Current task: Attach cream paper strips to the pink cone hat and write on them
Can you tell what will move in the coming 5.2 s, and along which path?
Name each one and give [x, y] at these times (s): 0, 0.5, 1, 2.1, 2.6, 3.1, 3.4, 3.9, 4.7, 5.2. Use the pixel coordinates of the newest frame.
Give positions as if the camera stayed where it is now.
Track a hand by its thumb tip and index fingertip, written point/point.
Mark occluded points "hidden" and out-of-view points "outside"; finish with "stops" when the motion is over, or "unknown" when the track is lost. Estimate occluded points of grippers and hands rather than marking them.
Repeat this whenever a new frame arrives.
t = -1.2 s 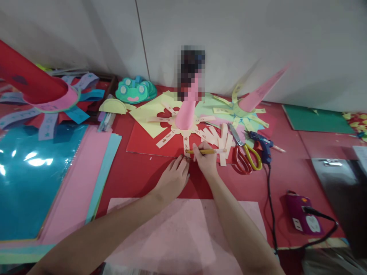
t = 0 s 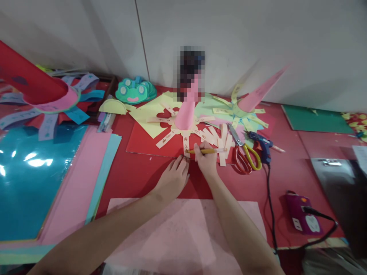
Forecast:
pink cone hat with cream strips: [186, 115] [186, 115] [186, 115] [186, 115] [186, 115] [186, 115] [186, 105] [178, 75] [192, 114] [192, 116]
yellow pen: [206, 151] [206, 151] [206, 151] [207, 151] [220, 152] [232, 150] [240, 149] [244, 149] [245, 151] [245, 152]
left hand: [186, 172]/[189, 159] [187, 172]/[189, 159] [186, 172]/[188, 160] [186, 172]/[189, 159] [187, 171]/[190, 160] [179, 116]/[171, 105] [190, 122]/[179, 105] [185, 91]/[172, 76] [189, 132]/[186, 100] [188, 131]/[182, 109]
right hand: [194, 143]/[200, 153] [194, 143]/[199, 153] [193, 143]/[198, 153] [195, 142]/[200, 152] [212, 139]/[208, 144] unknown

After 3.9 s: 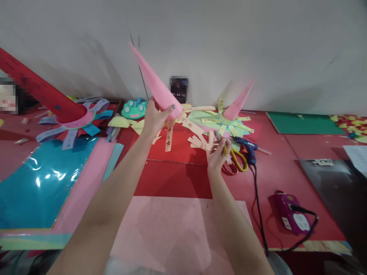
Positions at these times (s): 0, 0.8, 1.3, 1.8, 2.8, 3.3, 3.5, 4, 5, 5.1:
pink cone hat with cream strips: [165, 97] [181, 125] stops
yellow pen: [225, 151] [226, 153] [226, 153] [194, 156] [192, 159] [187, 160] [187, 160] [206, 154] [195, 156] [197, 155]
left hand: [172, 107]/[162, 98] [180, 139]/[176, 114] [177, 138]/[171, 121] [177, 164]/[182, 155] [177, 168]/[179, 158] [177, 171]/[180, 162] [177, 172]/[180, 164] stops
right hand: [225, 139]/[221, 138] [226, 141]/[224, 138] [225, 141]/[222, 139] [189, 147]/[189, 147] [189, 148]/[188, 144] [188, 154]/[181, 147] [188, 154]/[181, 147] [198, 144]/[195, 140] [184, 148]/[189, 157] [186, 148]/[191, 156]

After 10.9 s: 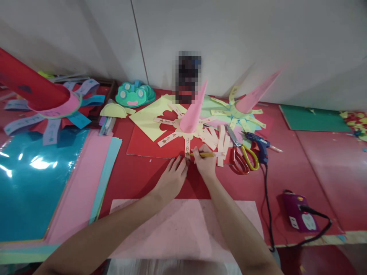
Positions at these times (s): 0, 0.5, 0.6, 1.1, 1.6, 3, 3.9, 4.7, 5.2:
yellow pen: [206, 154] [207, 154] [205, 154] [206, 155] [207, 154] [207, 154] [207, 154] [207, 154] [232, 150]
right hand: [195, 146]/[199, 156] [193, 146]/[198, 156] [193, 146]/[198, 156] [193, 146]/[198, 156] [193, 145]/[198, 155] [194, 146]/[198, 156] [194, 146]/[200, 156] [193, 146]/[199, 156] [225, 137]/[223, 146]

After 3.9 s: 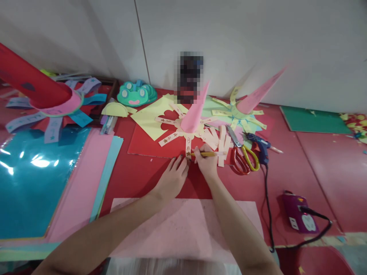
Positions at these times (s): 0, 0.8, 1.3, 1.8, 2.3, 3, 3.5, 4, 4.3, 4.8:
yellow pen: [208, 154] [208, 154] [233, 150] [238, 149] [241, 149] [252, 151] [251, 150] [218, 152] [207, 152] [199, 159]
left hand: [183, 172]/[188, 163] [183, 172]/[188, 164] [184, 170]/[189, 160] [186, 131]/[182, 120] [195, 125]/[187, 113] [192, 127]/[193, 108] [189, 130]/[184, 101] [178, 149]/[183, 139] [187, 161]/[190, 147] [191, 166]/[191, 150]
right hand: [195, 146]/[201, 156] [194, 146]/[199, 155] [226, 137]/[224, 146] [231, 136]/[228, 146] [233, 136]/[232, 145] [242, 137]/[242, 145] [243, 137]/[242, 145] [213, 139]/[210, 141] [205, 140]/[204, 141] [195, 145]/[191, 141]

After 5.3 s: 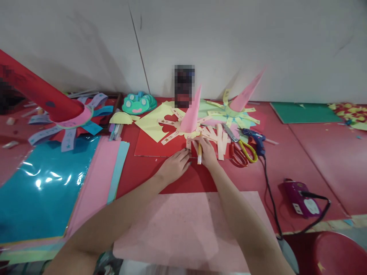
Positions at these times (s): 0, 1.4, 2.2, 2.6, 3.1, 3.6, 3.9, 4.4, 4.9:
yellow pen: [200, 152] [196, 154] [203, 148] [204, 147] [206, 145] [214, 144] [214, 144] [216, 139] [228, 139]
pile of loose cream paper strips: [217, 138] [217, 138] [217, 138] [217, 134] [216, 133] stops
left hand: [189, 162]/[192, 155] [187, 162]/[191, 154] [177, 150]/[175, 139] [176, 150]/[175, 139] [176, 150]/[175, 141] [175, 149]/[172, 137] [173, 149]/[174, 135] [174, 151]/[176, 137] [185, 160]/[190, 152]
right hand: [194, 142]/[191, 141] [194, 145]/[190, 140] [202, 142]/[200, 139] [206, 142]/[202, 139] [208, 141]/[207, 136] [214, 137]/[214, 137] [213, 137]/[214, 135] [216, 139]/[215, 133] [225, 135]/[228, 128]

